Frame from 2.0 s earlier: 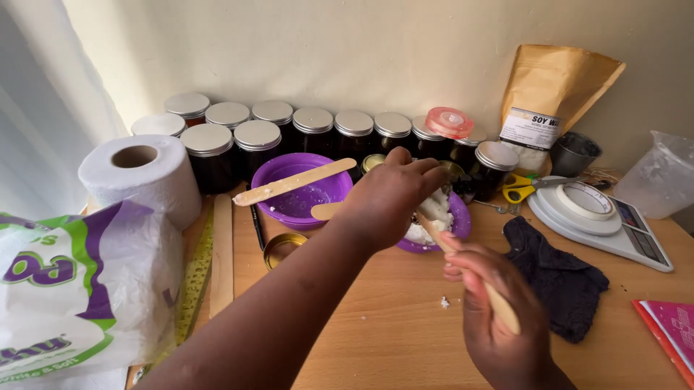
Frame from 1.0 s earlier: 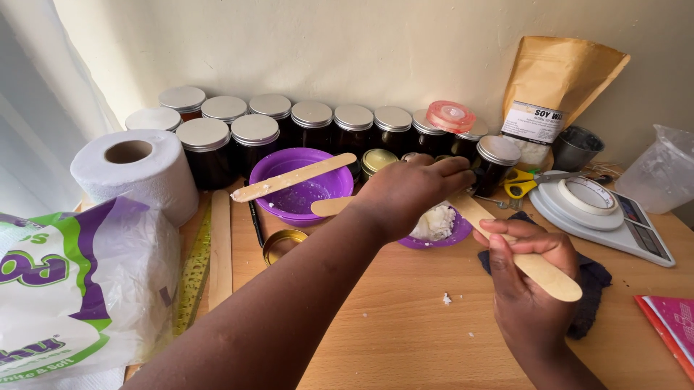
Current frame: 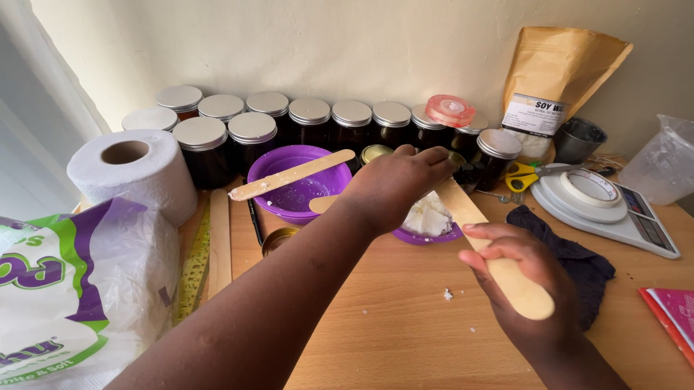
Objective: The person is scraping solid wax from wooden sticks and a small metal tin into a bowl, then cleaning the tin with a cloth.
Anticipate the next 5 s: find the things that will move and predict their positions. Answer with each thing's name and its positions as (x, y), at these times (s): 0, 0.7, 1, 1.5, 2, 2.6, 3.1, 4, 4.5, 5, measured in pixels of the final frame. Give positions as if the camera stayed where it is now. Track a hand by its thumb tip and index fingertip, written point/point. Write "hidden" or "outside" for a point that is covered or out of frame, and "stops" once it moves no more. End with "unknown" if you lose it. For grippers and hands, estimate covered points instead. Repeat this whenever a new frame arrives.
small gold metal tin: (434, 173) (442, 167) (428, 171) (418, 171) (436, 176) (428, 181) (440, 245) (406, 197) (411, 192) (433, 185)
wide wooden stick: (491, 247) (484, 229) (523, 213) (532, 231) (517, 243) (529, 228) (530, 223) (488, 251) (509, 236) (510, 254)
left hand: (394, 186)/(455, 163) (422, 183)/(466, 170) (405, 177)/(444, 146) (418, 195)/(423, 146) (436, 209)/(432, 148) (426, 215)/(443, 182) (415, 229)/(503, 248) (406, 205)/(426, 166) (423, 209)/(428, 161) (428, 208)/(437, 150)
right hand: (466, 261)/(485, 255) (516, 228)/(512, 228) (571, 203)/(556, 206) (563, 227)/(564, 212) (529, 242)/(518, 234) (553, 229)/(530, 219) (579, 217)/(572, 211) (493, 255)/(461, 243) (534, 229)/(499, 222) (516, 252)/(506, 250)

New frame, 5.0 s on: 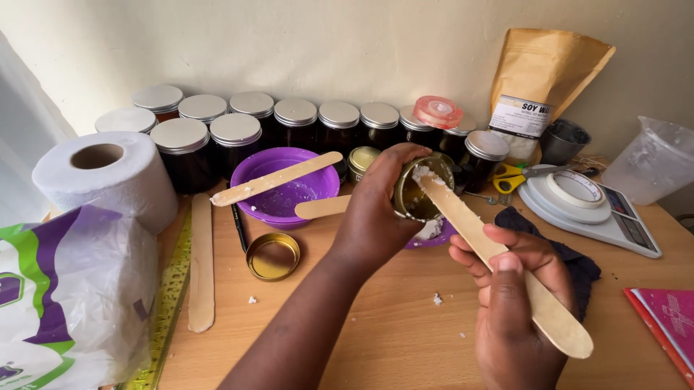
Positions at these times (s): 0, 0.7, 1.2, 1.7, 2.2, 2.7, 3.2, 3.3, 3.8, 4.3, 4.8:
small gold metal tin: (423, 188) (406, 215) (417, 204) (406, 203) (411, 176) (412, 211) (403, 225) (402, 227) (394, 223) (375, 203) (365, 193)
wide wooden stick: (501, 260) (517, 245) (494, 281) (543, 257) (522, 282) (488, 284) (529, 283) (513, 288) (527, 285) (468, 299) (446, 301)
left hand: (418, 212)/(428, 153) (399, 246)/(409, 176) (424, 233)/(410, 173) (399, 248)/(415, 174) (378, 182)/(400, 143) (395, 187)/(428, 191) (397, 190)/(417, 209) (395, 190)/(413, 202) (387, 181)/(432, 202) (352, 173)/(408, 168) (337, 171)/(385, 152)
right hand: (507, 258)/(497, 255) (547, 233)/(519, 246) (482, 269)/(469, 267) (572, 259)/(548, 257) (522, 288)/(502, 278) (487, 271)/(464, 287) (542, 279)/(506, 286) (514, 282)/(478, 283) (577, 283)/(537, 269) (491, 320)/(467, 311) (479, 319)/(455, 328)

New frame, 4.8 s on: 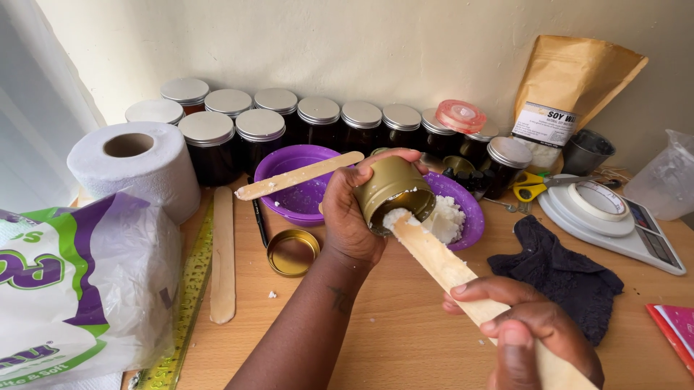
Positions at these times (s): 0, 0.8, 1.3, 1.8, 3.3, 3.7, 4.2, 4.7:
small gold metal tin: (395, 195) (414, 178) (384, 282) stops
wide wooden stick: (488, 308) (558, 249) (506, 241) (499, 227) stops
wide wooden stick: (353, 205) (353, 205) (353, 205) (353, 205) (353, 205) (353, 205) (376, 204) (382, 205)
small white wax crumb: (457, 306) (457, 306) (457, 306) (457, 306) (471, 316) (438, 200) hidden hidden
left hand: (367, 171)/(415, 155) (407, 176)/(375, 179) (387, 309)/(373, 251) (370, 276)/(362, 238) (362, 268)/(361, 258) (334, 230)/(331, 254) (367, 223)/(336, 216) (356, 227)/(369, 200)
right hand: (516, 328)/(485, 335) (598, 241)/(578, 249) (514, 236)/(519, 224) (519, 231)/(513, 221) (470, 320)/(468, 322) (451, 221)/(438, 211) (496, 248)/(500, 253) (520, 227)/(502, 227)

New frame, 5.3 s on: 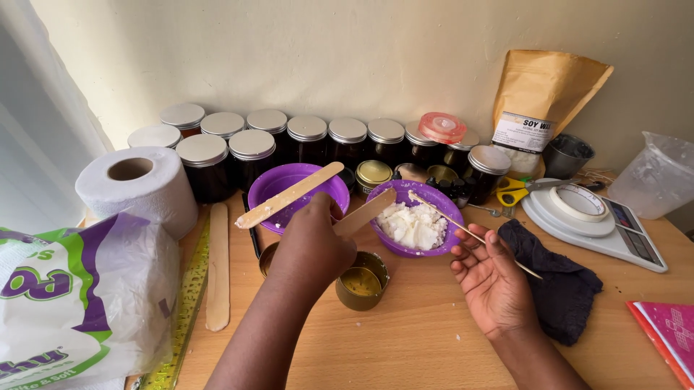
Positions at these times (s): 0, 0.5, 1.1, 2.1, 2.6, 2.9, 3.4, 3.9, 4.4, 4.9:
wide wooden stick: (475, 235) (484, 239) (481, 237) (486, 238) (479, 241) (483, 240) (498, 236) (471, 241) (477, 241) (501, 238)
wide wooden stick: (362, 214) (377, 181) (425, 223) (390, 219) (432, 217) (445, 227) (390, 217) (436, 222) (421, 215) (368, 204)
left hand: (337, 245)/(336, 225) (343, 217)/(358, 214) (386, 268)/(404, 253) (376, 261)/(382, 228) (410, 272)/(416, 237) (424, 288)/(431, 239) (374, 263)/(380, 222) (408, 276)/(426, 248) (392, 265)/(406, 240) (339, 243)/(349, 227)
right hand: (490, 234)/(472, 227) (506, 233)/(474, 233) (499, 235)/(475, 224) (505, 237)/(481, 222) (493, 238)/(474, 227) (499, 237)/(479, 227) (521, 237)/(496, 219) (473, 243)/(468, 236) (479, 241)/(479, 240) (523, 234)/(515, 226)

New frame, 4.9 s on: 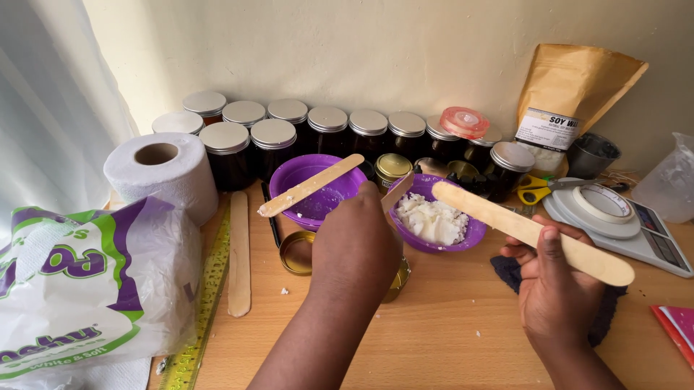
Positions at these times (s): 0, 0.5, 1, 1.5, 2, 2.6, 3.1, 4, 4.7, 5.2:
wide wooden stick: (531, 233) (504, 252) (552, 240) (515, 242) (526, 241) (495, 254) (533, 237) (519, 232) (508, 240) (495, 235)
wide wooden stick: (394, 195) (394, 211) (393, 210) (393, 218) (398, 218) (388, 196) (393, 210) (397, 213) (394, 207) (399, 204)
left hand: (363, 233)/(373, 217) (370, 231)/(383, 204) (375, 232)/(383, 230) (371, 233)/(376, 231) (381, 241)/(389, 221) (369, 218)/(378, 228) (372, 231)/(380, 235) (369, 227)/(375, 236) (368, 224)/(376, 231) (369, 221)/(376, 231)
right hand: (552, 230)/(542, 222) (501, 251)/(509, 247) (571, 245)/(570, 230) (526, 239)/(516, 234) (541, 240)/(526, 230) (501, 255)/(493, 239) (538, 235)/(532, 222) (532, 231)/(523, 221) (509, 243)/(495, 225) (496, 244)/(489, 227)

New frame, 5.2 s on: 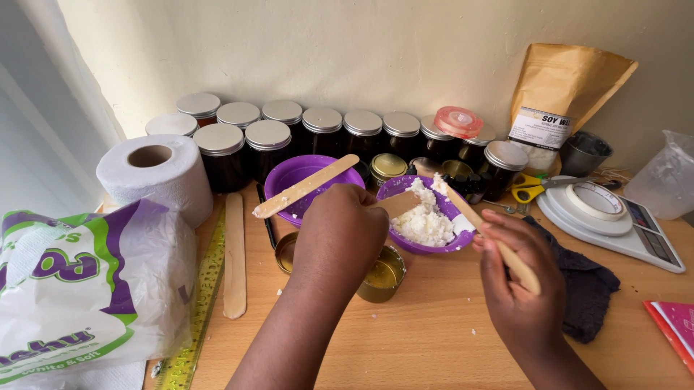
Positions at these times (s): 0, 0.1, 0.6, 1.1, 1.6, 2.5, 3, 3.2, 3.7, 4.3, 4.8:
wide wooden stick: (488, 235) (473, 235) (447, 247) (464, 240) (452, 248) (467, 239) (464, 238) (451, 242) (445, 244) (471, 235) (506, 225)
wide wooden stick: (394, 205) (402, 209) (392, 212) (393, 212) (402, 216) (400, 212) (387, 215) (399, 217) (404, 215) (384, 198) (408, 182)
left hand: (364, 223)/(371, 232) (369, 222)/(377, 234) (372, 217)/(364, 233) (365, 218)/(356, 233) (377, 216)/(382, 227) (368, 214)/(362, 233) (374, 212)/(353, 201) (372, 206)/(355, 233) (370, 194)/(348, 225) (337, 182)/(319, 212) (382, 202)/(364, 208)
right hand: (489, 243)/(482, 227) (473, 249)/(463, 234) (452, 273)/(437, 269) (466, 261)/(452, 259) (453, 270)/(438, 270) (471, 259)/(453, 254) (467, 260)/(450, 254) (452, 273)/(436, 261) (453, 269)/(434, 271) (473, 253)/(462, 251) (549, 223)/(523, 221)

